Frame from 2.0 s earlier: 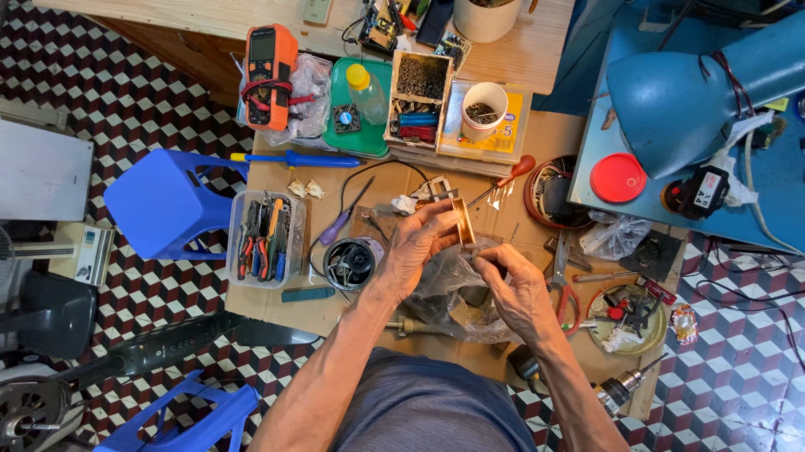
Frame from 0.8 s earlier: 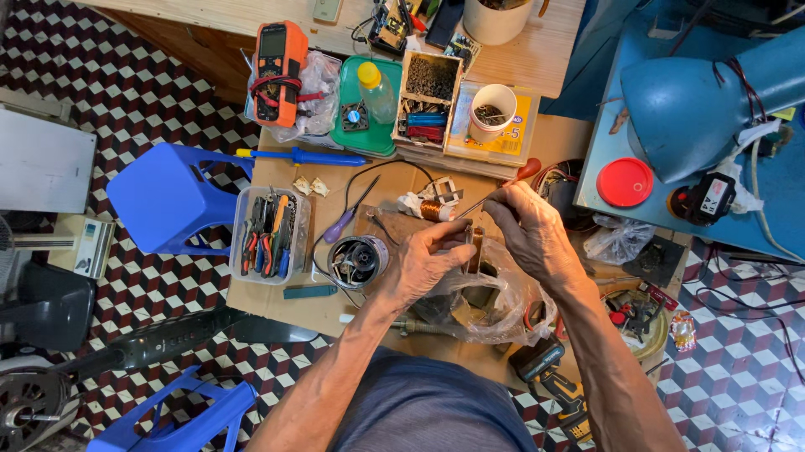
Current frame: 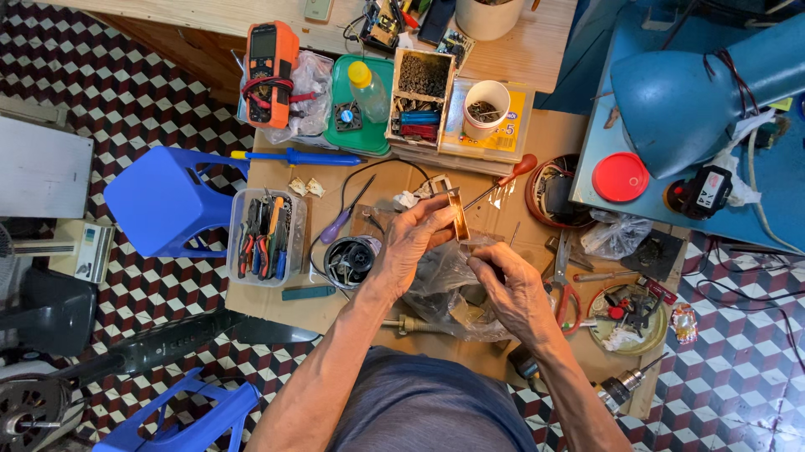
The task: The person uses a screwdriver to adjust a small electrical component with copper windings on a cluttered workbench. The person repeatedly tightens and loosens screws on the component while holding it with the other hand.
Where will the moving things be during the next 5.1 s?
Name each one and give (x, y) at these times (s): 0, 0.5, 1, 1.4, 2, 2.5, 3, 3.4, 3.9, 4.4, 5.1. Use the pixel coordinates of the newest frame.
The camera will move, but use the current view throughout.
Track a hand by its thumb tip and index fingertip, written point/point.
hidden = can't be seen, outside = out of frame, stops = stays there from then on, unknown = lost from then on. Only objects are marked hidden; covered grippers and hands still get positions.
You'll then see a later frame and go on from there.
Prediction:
small bobbin with copper windings: (458, 216) (457, 217) (461, 228) (467, 250) (460, 223) (465, 224) (472, 247) (474, 251) (467, 226) stops
left hand: (444, 212)/(453, 200) (443, 213)/(453, 202) (457, 229)/(452, 204) (461, 253)/(459, 224) (448, 215)/(460, 205) (454, 215)/(461, 204) (467, 247)/(465, 221) (469, 249)/(469, 227) (456, 221)/(462, 204) (455, 216)/(461, 201) (459, 225)/(459, 200)
right hand: (474, 266)/(473, 262) (472, 267)/(472, 263) (476, 253)/(478, 251) (486, 210)/(487, 203) (473, 257)/(471, 253) (474, 263)/(472, 260) (488, 208)/(489, 203) (487, 209)/(490, 206) (474, 248)/(472, 250) (471, 262)/(471, 260) (481, 253)/(479, 252)

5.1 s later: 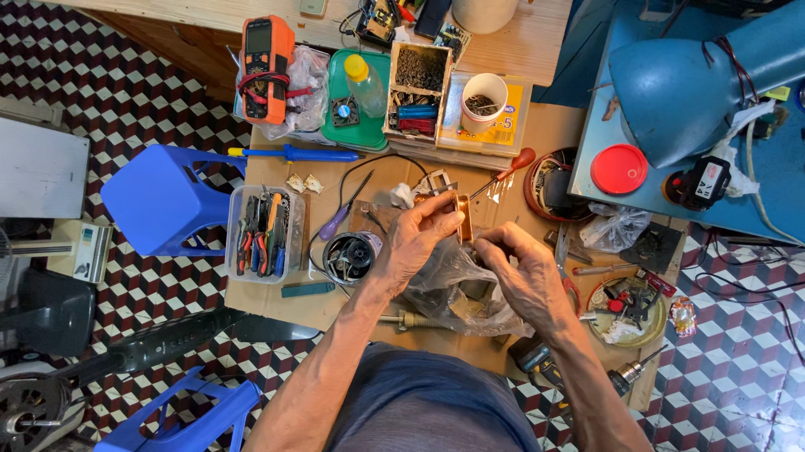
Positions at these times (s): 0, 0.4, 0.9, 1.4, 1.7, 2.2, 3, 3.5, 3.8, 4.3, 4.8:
small bobbin with copper windings: (463, 218) (473, 244) (476, 248) (464, 219) (460, 208) (465, 214) (474, 243) (471, 234) (464, 221) (461, 218) (463, 231)
left hand: (458, 219)/(457, 195) (468, 245)/(465, 218) (470, 249)/(469, 225) (454, 214)/(460, 201) (449, 206)/(455, 194) (456, 209)/(455, 193) (469, 244)/(466, 219) (461, 232)/(468, 213) (455, 214)/(459, 200) (452, 213)/(457, 200) (462, 230)/(453, 205)
right hand: (480, 247)/(478, 246) (487, 190)/(490, 187) (489, 194)/(493, 193) (475, 241)/(471, 240) (474, 254)/(474, 252) (475, 251)/(474, 248) (486, 201)/(488, 198) (477, 229)/(471, 229) (473, 256)/(472, 257) (472, 260)/(472, 257) (480, 240)/(483, 239)

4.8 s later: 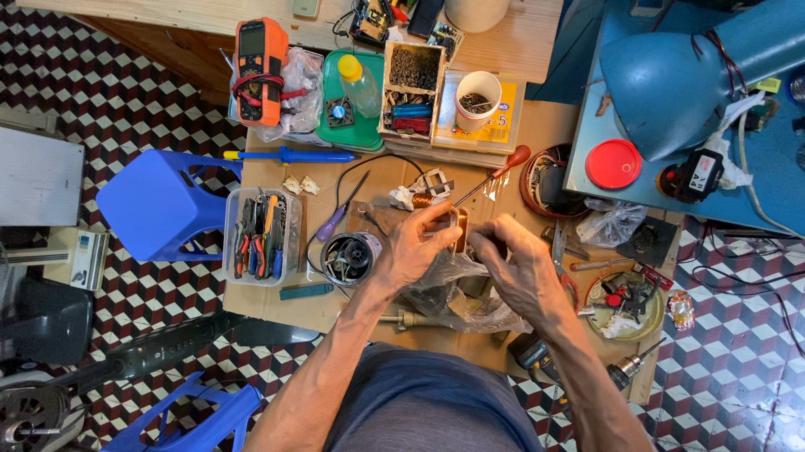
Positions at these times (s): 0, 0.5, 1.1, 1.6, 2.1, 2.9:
small bobbin with copper windings: (459, 231) (469, 246) (464, 230) (456, 217) (456, 217) (467, 245)
left hand: (458, 230)/(449, 205) (463, 245)/(463, 222) (457, 224)/(465, 208) (449, 212)/(456, 200) (448, 213)/(454, 200) (461, 246)/(460, 222)
right hand: (476, 240)/(479, 238) (482, 199)/(484, 195) (476, 224)/(474, 224) (466, 261)/(466, 259) (466, 262)/(465, 261) (479, 201)/(479, 198)

